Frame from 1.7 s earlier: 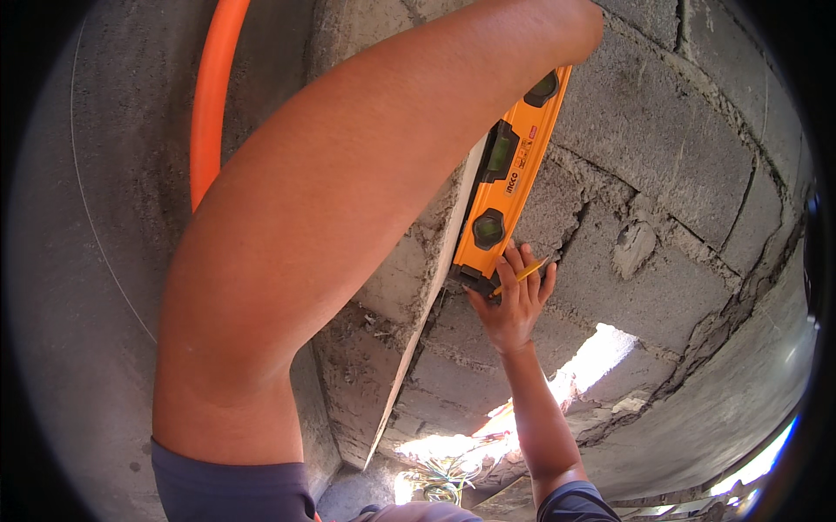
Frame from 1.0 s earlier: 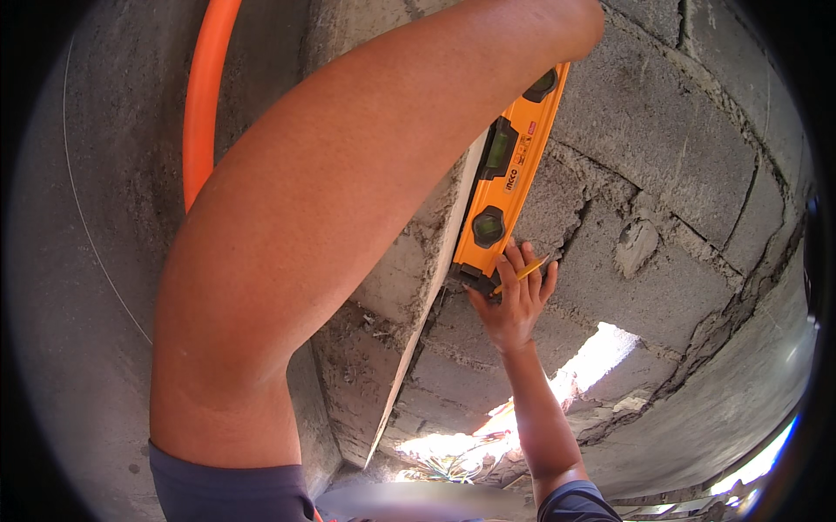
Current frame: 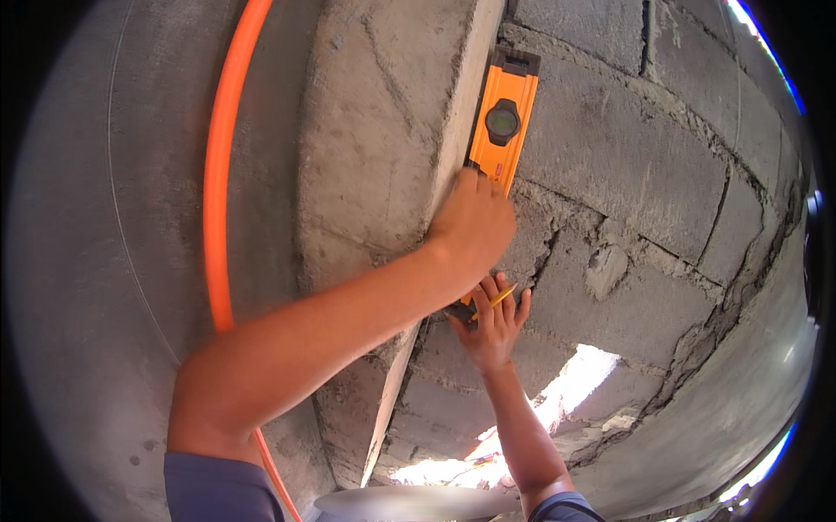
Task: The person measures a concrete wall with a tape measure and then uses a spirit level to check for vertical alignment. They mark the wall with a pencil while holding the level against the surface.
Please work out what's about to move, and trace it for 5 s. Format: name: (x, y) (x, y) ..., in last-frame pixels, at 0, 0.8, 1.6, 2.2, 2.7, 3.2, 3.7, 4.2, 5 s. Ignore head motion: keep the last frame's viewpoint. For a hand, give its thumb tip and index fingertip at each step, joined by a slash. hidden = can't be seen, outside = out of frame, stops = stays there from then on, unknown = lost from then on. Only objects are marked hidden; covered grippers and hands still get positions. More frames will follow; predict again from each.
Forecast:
yellow pencil: (495, 300) (508, 317) (558, 163) (548, 121) (507, 244) (489, 269) (470, 350) (474, 312) (520, 194)
left hand: (481, 225)/(483, 207) (476, 231)/(476, 215) (471, 236)/(476, 217) (463, 232)/(473, 212) (462, 224)/(475, 210) (463, 219)/(473, 208) (464, 216)/(473, 213) (456, 221)/(471, 215) (460, 228)/(475, 210)
right hand: (456, 316)/(475, 286) (458, 327)/(487, 299) (553, 184)/(561, 161) (543, 150)/(548, 140) (502, 288)/(504, 265) (483, 324)/(488, 299) (476, 358)/(479, 351) (483, 305)/(486, 298) (529, 167)/(528, 171)

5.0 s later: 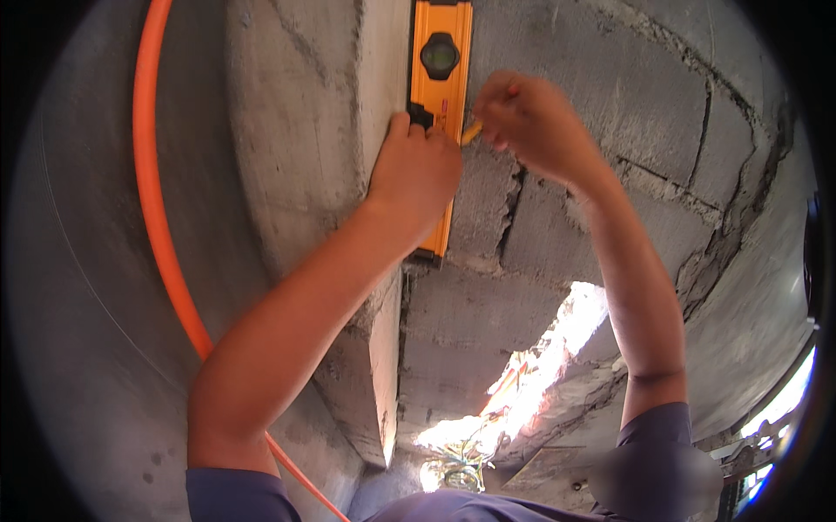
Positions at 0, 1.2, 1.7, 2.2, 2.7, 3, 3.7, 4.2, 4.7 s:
orange spirit level: (438, 120) (436, 119) (439, 120) (560, 302) (451, 502) (448, 459) (415, 319) (424, 297) (424, 295)
yellow pencil: (474, 129) outside outside (706, 199) hidden hidden hidden hidden hidden
left hand: (420, 177)/(432, 156) (419, 181)/(430, 159) (422, 177)/(432, 160) (548, 357)/(498, 302) outside/(431, 510) (472, 488)/(433, 472) (437, 346)/(405, 331) (441, 323)/(412, 307) (439, 322)/(413, 306)
right hand: (478, 98)/(480, 104) (486, 4)/outside (444, 11)/outside (654, 217)/(672, 153) (577, 483)/(572, 477) (565, 473)/(563, 464) (519, 479)/(520, 465) (500, 468)/(503, 453) (520, 222)/(524, 205)

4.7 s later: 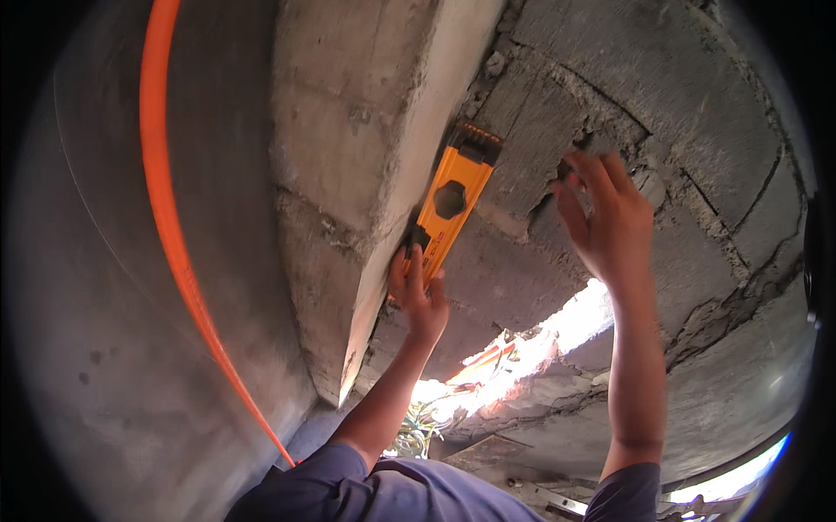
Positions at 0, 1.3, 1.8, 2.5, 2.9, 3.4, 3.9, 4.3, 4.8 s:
yellow pencil: hidden hidden (509, 169) (502, 146) (500, 149) (508, 146) (508, 139) (512, 134) (513, 130)
left hand: (440, 274)/(417, 249) (433, 277)/(413, 250) (437, 273)/(419, 247) (441, 272)/(424, 245) (443, 276)/(424, 249) (400, 308)/(403, 310) (397, 299)/(397, 300) stops
right hand: (566, 194)/(575, 178) (491, 322)/(499, 296) (497, 169)/(500, 131) (499, 148)/(505, 138) (499, 145)/(504, 139) (508, 143)/(506, 136) (504, 156)/(509, 130) (495, 141)/(508, 132) (500, 138)/(506, 137)

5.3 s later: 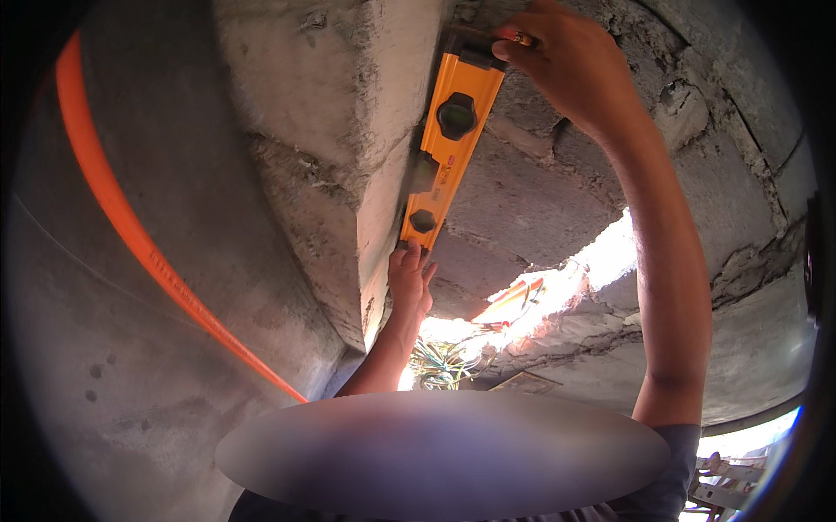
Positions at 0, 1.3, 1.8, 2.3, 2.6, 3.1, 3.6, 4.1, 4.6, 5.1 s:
yellow pencil: (521, 39) (536, 34) (536, 35) (537, 36) (540, 38) (538, 37) (538, 41) (532, 42) (536, 42) (539, 43)
left hand: (411, 240)/(413, 243) (420, 240)/(420, 248) (420, 241)/(421, 250) (420, 241)/(421, 250) (421, 241)/(421, 250) (420, 241)/(420, 249) (420, 232)/(422, 243) (446, 204)/(457, 162) (456, 204)/(463, 157) (456, 207)/(464, 161)

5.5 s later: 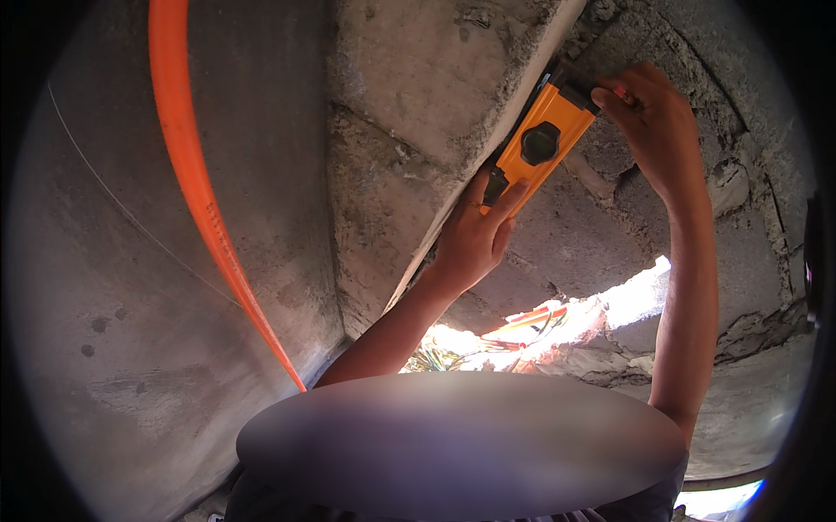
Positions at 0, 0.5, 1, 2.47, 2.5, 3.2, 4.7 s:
yellow pencil: (623, 94) (624, 95) (622, 94) (510, 238) (512, 239) (488, 241) (509, 438)
left hand: (510, 220)/(525, 180) (510, 220)/(524, 179) (508, 208)/(522, 178) (512, 203)/(503, 161) (512, 204)/(503, 161) (507, 202)/(504, 159) (504, 213)/(503, 165)
right hand: (600, 93)/(605, 87) (600, 92)/(605, 86) (599, 92)/(604, 87) (501, 258)/(517, 231) (505, 258)/(522, 232) (477, 278)/(490, 254) (501, 443)/(505, 433)

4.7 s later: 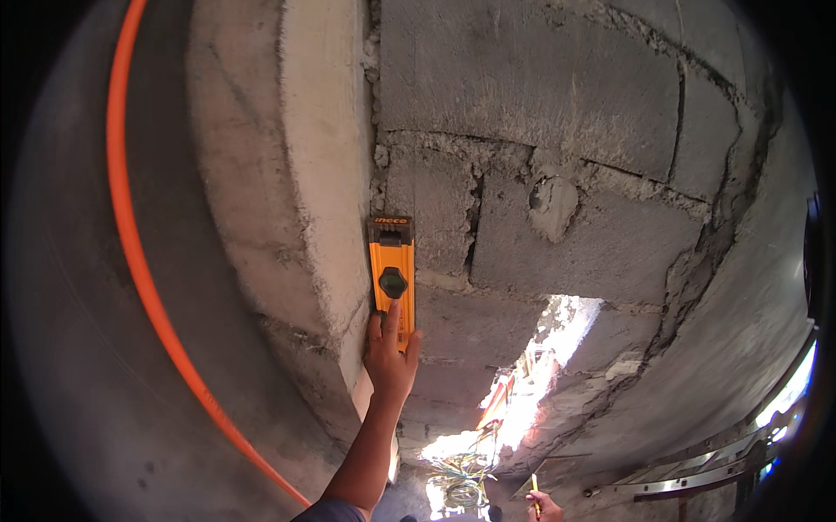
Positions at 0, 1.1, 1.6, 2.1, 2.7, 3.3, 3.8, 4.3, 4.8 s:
orange spirit level: (395, 317) (442, 508) (471, 507) (490, 501) (418, 502) outside (429, 519) (419, 500) (436, 390)
yellow pencil: (536, 496) (588, 476) (588, 485) (537, 497) (652, 420) (664, 364) (668, 363) (663, 352) (665, 360)
left hand: (414, 333)/(393, 301) outside/(428, 505) outside/(460, 495) outside/(483, 492) (439, 520)/(420, 497) outside/(422, 516) (442, 519)/(421, 512) (435, 506)/(416, 499) (463, 422)/(414, 377)
right hand: (530, 503)/(530, 494) (581, 485)/(584, 475) (574, 492)/(574, 481) (519, 503)/(518, 492) (628, 421)/(649, 403) (650, 350)/(669, 339) (653, 355)/(671, 343) (636, 351)/(656, 336) (636, 357)/(656, 339)

